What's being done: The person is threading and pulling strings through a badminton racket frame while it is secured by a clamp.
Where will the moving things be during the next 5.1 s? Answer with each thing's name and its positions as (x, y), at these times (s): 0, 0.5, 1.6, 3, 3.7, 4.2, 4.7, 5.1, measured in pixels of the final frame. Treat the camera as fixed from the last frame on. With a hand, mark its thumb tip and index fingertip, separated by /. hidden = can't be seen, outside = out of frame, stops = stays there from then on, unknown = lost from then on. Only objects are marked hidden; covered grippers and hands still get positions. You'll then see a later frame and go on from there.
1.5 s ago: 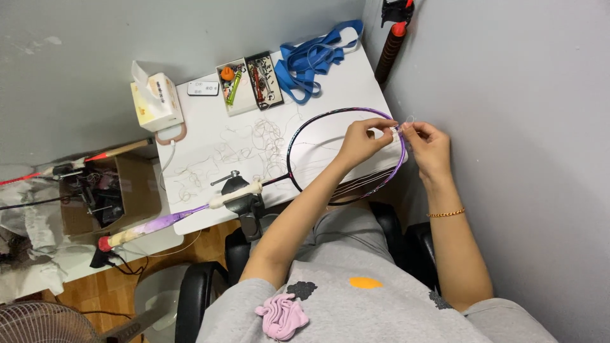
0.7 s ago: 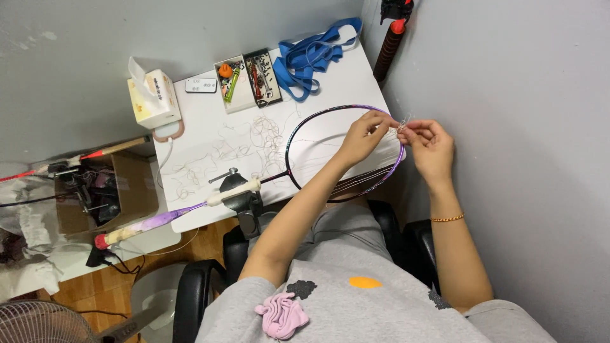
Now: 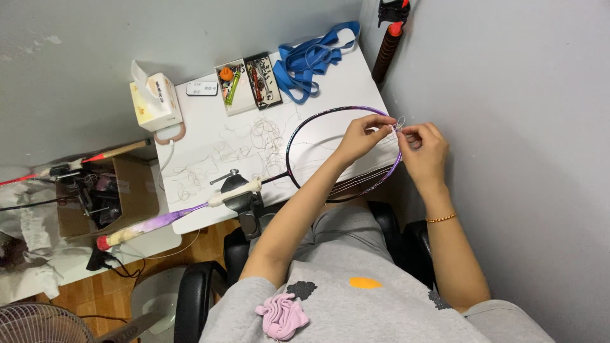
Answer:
white badminton string: (397, 127) (396, 122) (407, 121) (386, 101) (402, 121) (399, 126) stops
left hand: (390, 128)/(395, 122) (369, 109)/(377, 100) (406, 136)/(412, 119) (375, 93)/(381, 106) (395, 127)/(400, 121) (392, 129)/(394, 126) stops
right hand: (399, 134)/(404, 132) (414, 118)/(412, 118) (416, 116)/(419, 112) (381, 137)/(395, 132) (406, 121)/(399, 128) (403, 127)/(410, 118) (399, 131)/(402, 127) (398, 130)/(402, 128)

